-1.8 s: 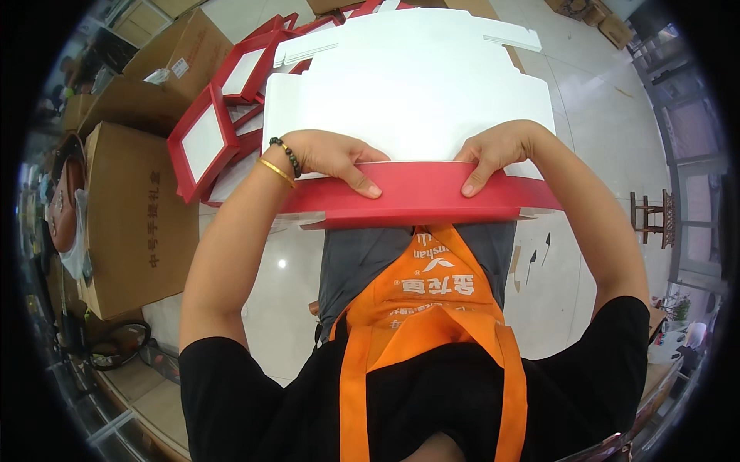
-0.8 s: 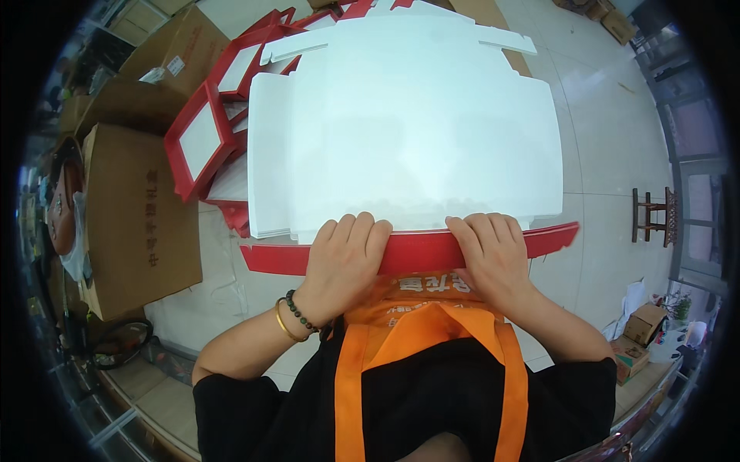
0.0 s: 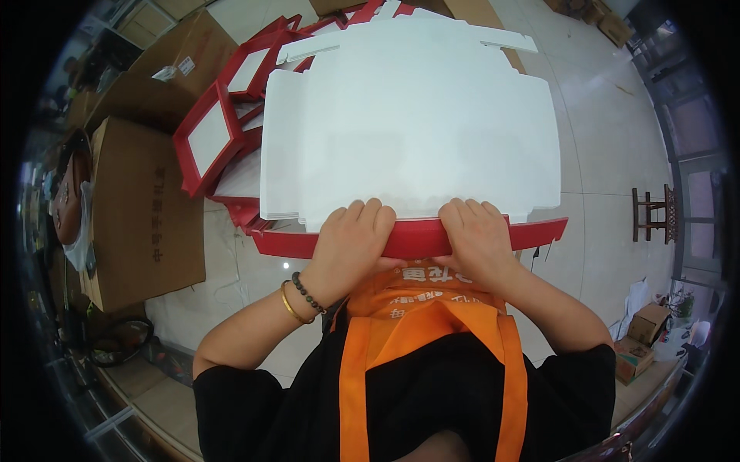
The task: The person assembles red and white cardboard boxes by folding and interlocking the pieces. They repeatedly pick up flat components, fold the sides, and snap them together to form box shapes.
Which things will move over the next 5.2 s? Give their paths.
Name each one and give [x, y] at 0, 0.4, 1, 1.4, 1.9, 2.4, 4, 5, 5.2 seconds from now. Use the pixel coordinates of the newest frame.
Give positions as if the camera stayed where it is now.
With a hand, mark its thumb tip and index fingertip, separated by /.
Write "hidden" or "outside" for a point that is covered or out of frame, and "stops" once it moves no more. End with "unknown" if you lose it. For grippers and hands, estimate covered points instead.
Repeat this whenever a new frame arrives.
left hand: [394, 261]/[381, 226] [403, 249]/[390, 207] [388, 226]/[380, 222] [387, 233]/[384, 231] [382, 243]/[383, 236] [361, 248]/[381, 230] [388, 260]/[402, 207] [381, 238]/[387, 221] [403, 238]/[417, 211]
right hand: [437, 251]/[449, 224] [434, 227]/[442, 214] [442, 226]/[445, 223] [440, 229]/[441, 226] [467, 238]/[465, 232] [470, 239]/[462, 232] [455, 249]/[447, 211] [455, 238]/[448, 218] [443, 253]/[436, 231]

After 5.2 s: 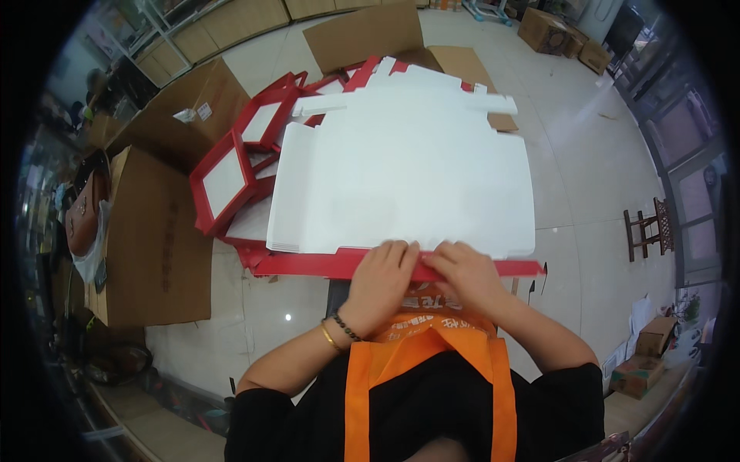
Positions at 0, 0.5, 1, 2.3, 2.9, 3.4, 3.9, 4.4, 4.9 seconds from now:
flat red and white cardboard box blanks: [402, 179] [410, 186] [415, 188] [458, 122] [482, 159] [422, 135] [419, 197] [415, 171] [407, 180]
left hand: [399, 273]/[410, 247] [380, 258]/[391, 245] [338, 218]/[301, 180] [312, 153]/[203, 136] [363, 53]/[362, 7] [339, 171]/[342, 169] [371, 311]/[381, 281] [380, 232]/[379, 231] [385, 272]/[374, 269]
right hand: [436, 284]/[428, 264] [522, 242]/[518, 207] [514, 207]/[507, 193] [486, 57]/[449, 13] [538, 111]/[544, 100] [527, 170]/[510, 142] [448, 315]/[436, 292] [440, 228]/[443, 232] [445, 261]/[441, 254]

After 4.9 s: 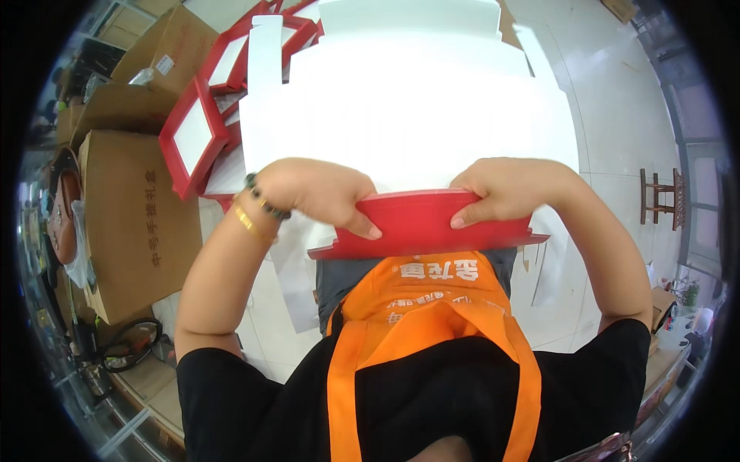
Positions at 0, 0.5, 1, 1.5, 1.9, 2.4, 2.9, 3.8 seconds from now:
flat red and white cardboard box blanks: [407, 115] [412, 141] [417, 134] [423, 133] [423, 130] [420, 126] [424, 128] [420, 144]
left hand: [380, 239]/[366, 230] [403, 266]/[372, 253] [391, 235]/[364, 222] [378, 254]/[403, 202] [379, 250]/[403, 202] [386, 248]/[402, 212] [410, 254]/[410, 201] [367, 266]/[386, 240]
right hand: [456, 226]/[450, 212] [450, 264]/[451, 228] [444, 266]/[445, 201] [456, 251]/[451, 210] [466, 248]/[455, 212] [465, 228]/[449, 200] [454, 242]/[453, 205] [474, 248]/[470, 240]

